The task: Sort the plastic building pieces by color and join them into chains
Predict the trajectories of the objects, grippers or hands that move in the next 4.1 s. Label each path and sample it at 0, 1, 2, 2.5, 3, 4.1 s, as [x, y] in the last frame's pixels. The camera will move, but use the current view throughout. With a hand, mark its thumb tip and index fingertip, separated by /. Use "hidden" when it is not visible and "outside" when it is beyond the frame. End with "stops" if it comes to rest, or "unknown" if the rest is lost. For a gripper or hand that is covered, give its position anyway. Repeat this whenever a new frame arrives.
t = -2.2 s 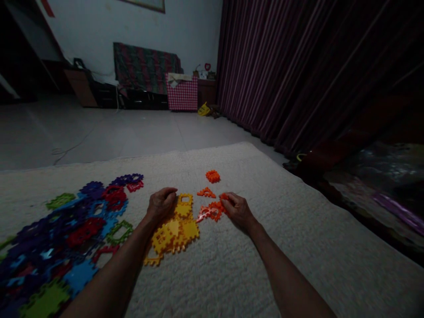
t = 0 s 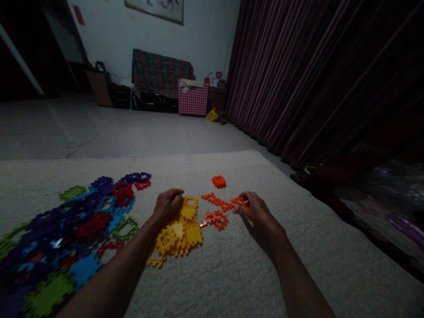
orange triangle piece: [209, 219] [209, 219] [207, 211] [205, 206] stops
orange square frame piece: [220, 221] [220, 221] [230, 217] [235, 215] hidden [217, 179]

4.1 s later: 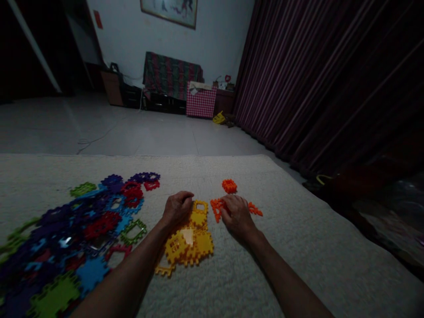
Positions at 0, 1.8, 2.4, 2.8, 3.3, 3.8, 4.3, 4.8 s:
orange toothed piece: hidden [234, 208] [238, 202] [234, 189] stops
right hand: [224, 209]/[220, 204] [242, 217]/[234, 199] [238, 209]/[233, 195] [230, 194]/[236, 182] [229, 195]/[236, 185] [226, 200]/[223, 198] [223, 207]/[219, 204] [226, 209]/[217, 205]

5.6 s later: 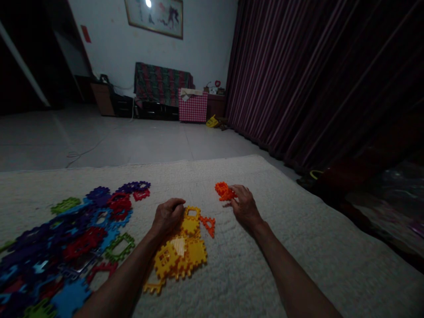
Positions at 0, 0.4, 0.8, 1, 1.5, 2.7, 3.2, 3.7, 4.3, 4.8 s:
orange triangle piece: [209, 225] [209, 225] [209, 225] [209, 225] [209, 225] [209, 225] [209, 218] [221, 217] [222, 216] [225, 205]
right hand: [235, 199]/[227, 189] [233, 199]/[225, 189] [237, 198]/[229, 187] [236, 201]/[227, 189] [234, 200]/[227, 189] [220, 213]/[217, 210] [208, 221]/[211, 223] [226, 225]/[218, 212] [226, 221]/[222, 221] unknown

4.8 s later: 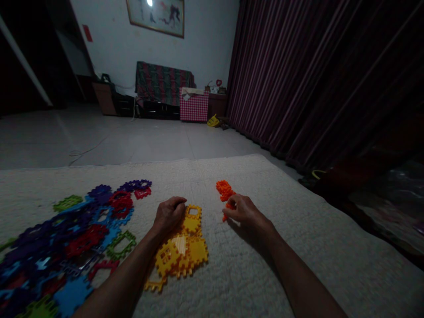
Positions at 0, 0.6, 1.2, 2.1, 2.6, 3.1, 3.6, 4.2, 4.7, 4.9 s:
orange triangle piece: hidden hidden hidden hidden [246, 209] [231, 199] stops
orange triangle piece: [226, 205] [229, 196] [227, 196] [227, 196] [227, 196] hidden hidden hidden hidden hidden
yellow square frame piece: [193, 212] [193, 212] [193, 212] [193, 212] [193, 212] [193, 212] [193, 212] [193, 212] [203, 216] [214, 216]
yellow solid square piece: [191, 224] [191, 224] [191, 224] [191, 224] [191, 224] [191, 224] [191, 224] [191, 224] [202, 226] [206, 226]
yellow window piece: [167, 258] [167, 258] [167, 258] [167, 258] [167, 258] [167, 258] [167, 258] [167, 258] [179, 272] [194, 274]
yellow solid square piece: [180, 246] [180, 246] [180, 246] [180, 246] [180, 246] [180, 246] [180, 246] [180, 246] [195, 248] [196, 250]
bunch of yellow square pieces: [197, 253] [197, 253] [197, 253] [197, 253] [197, 253] [197, 253] [197, 253] [194, 251] [199, 257] [215, 254]
left hand: [182, 204]/[187, 202] [182, 204]/[186, 201] [182, 204]/[186, 202] [182, 204]/[186, 202] [182, 204]/[186, 202] [182, 204]/[186, 202] [181, 205]/[187, 201] [183, 210]/[190, 203] [192, 222]/[199, 217] [204, 223]/[210, 218]

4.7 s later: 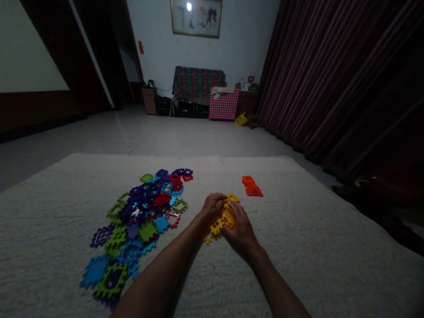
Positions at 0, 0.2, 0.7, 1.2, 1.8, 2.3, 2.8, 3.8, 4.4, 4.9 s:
yellow square frame piece: [233, 199] [241, 200] [243, 200] [249, 201] [265, 209] stops
yellow solid square piece: [231, 206] [234, 207] [242, 210] [243, 213] [243, 213] [243, 213] [243, 213] [243, 212] [281, 208] [276, 204]
yellow window piece: [217, 228] [226, 232] stops
bunch of yellow square pieces: [230, 222] [242, 222] [255, 222] stops
left hand: [224, 201]/[229, 200] [233, 204]/[237, 202] [224, 193]/[228, 190] stops
right hand: [227, 224]/[228, 204] [237, 226]/[237, 208] [248, 202]/[248, 197] [246, 201]/[250, 195] [264, 212]/[266, 205] [273, 207]/[273, 218] [266, 213]/[267, 205] [243, 217]/[240, 206] [282, 213]/[279, 199] [272, 206]/[276, 197]

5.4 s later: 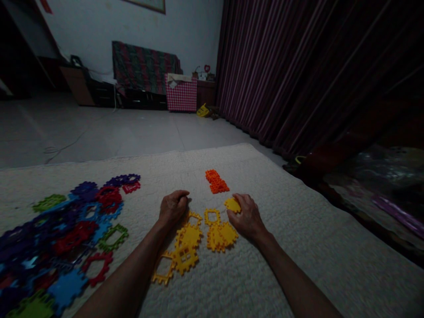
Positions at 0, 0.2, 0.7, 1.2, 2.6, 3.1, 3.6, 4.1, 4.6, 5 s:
yellow square frame piece: [212, 216] [212, 216] [212, 216] [211, 216] [231, 197] stops
yellow square frame piece: [193, 220] [193, 220] [193, 220] [193, 220] [193, 220] [193, 220] [193, 220] [194, 219] [211, 215] [211, 214]
right hand: [231, 209]/[232, 196] [230, 211]/[231, 195] [231, 207]/[231, 194] [212, 222]/[207, 213] [228, 203]/[228, 190] [232, 205]/[231, 192] [210, 218]/[204, 213] [201, 212]/[199, 213] [221, 217]/[211, 209] [211, 221]/[208, 210]

